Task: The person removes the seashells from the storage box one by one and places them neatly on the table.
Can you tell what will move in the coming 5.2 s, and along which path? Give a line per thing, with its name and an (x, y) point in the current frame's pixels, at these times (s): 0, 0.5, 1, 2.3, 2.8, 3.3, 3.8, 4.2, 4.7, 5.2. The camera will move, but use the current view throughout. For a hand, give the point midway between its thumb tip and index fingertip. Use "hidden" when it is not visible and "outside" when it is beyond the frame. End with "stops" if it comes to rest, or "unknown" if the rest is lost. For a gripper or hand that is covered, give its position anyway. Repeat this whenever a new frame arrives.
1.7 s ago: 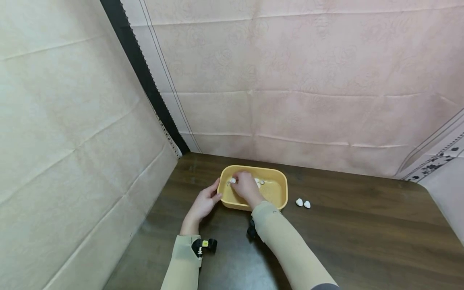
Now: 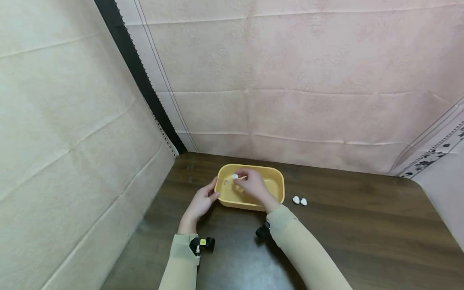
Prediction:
small white seashell: (235, 176) (259, 175) (283, 180) (312, 202) stops
right hand: (232, 177) (257, 175) (281, 180) (309, 203) stops

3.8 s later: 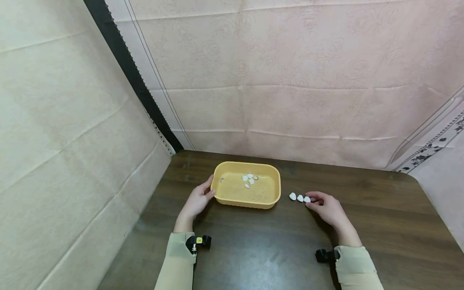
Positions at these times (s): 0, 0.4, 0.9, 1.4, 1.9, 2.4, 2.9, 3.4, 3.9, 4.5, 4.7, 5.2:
right hand: (304, 200) (305, 200) (306, 200) (307, 199) (308, 199) (309, 198) (309, 197) (308, 197) (307, 192) (276, 181) (264, 180) (250, 179)

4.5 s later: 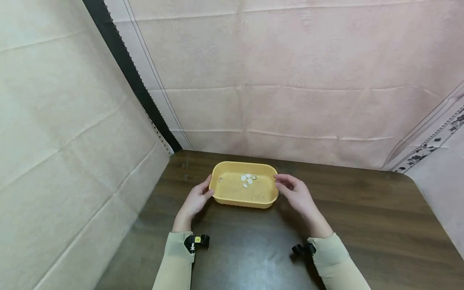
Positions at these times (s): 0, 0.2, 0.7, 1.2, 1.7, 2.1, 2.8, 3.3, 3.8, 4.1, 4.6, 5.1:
right hand: (274, 181) (262, 180) (248, 178) (246, 176) (245, 178) stops

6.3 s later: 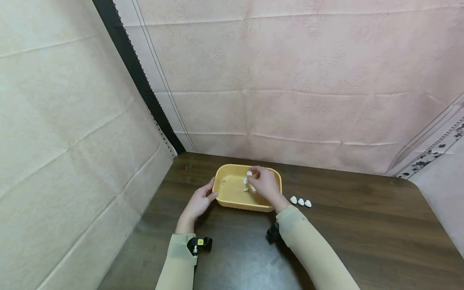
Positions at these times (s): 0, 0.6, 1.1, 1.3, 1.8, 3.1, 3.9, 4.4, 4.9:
small white seashell: (249, 173) (262, 171) (283, 178) (292, 182) (313, 191) (315, 204) stops
right hand: (247, 173) (260, 172) (281, 178) (290, 182) (311, 191) (313, 205) stops

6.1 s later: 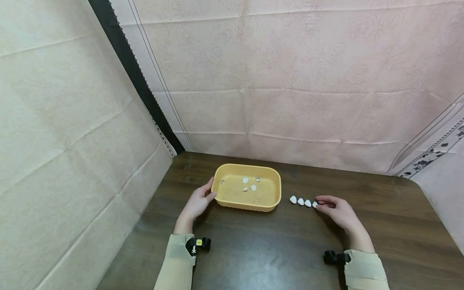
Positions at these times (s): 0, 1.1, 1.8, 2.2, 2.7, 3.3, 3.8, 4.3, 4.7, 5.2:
small white seashell: (254, 188) (254, 188) (254, 188) (254, 188) (252, 187) (252, 187) (251, 187) (248, 183) (250, 179) (252, 174)
right hand: (314, 203) (284, 190) (251, 187) (251, 186) (249, 188) (249, 188) (248, 189) (247, 184) (248, 178) (249, 174)

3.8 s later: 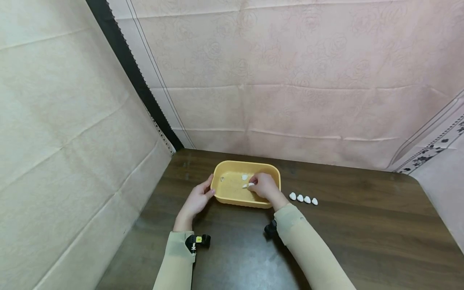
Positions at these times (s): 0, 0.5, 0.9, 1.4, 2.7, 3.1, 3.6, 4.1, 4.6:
small white seashell: (251, 184) (248, 180) (250, 176) (252, 171) (273, 175) (301, 181) (320, 191) (323, 200) (322, 202)
right hand: (248, 186) (246, 181) (248, 176) (249, 171) (270, 175) (299, 180) (318, 191) (320, 201) (320, 204)

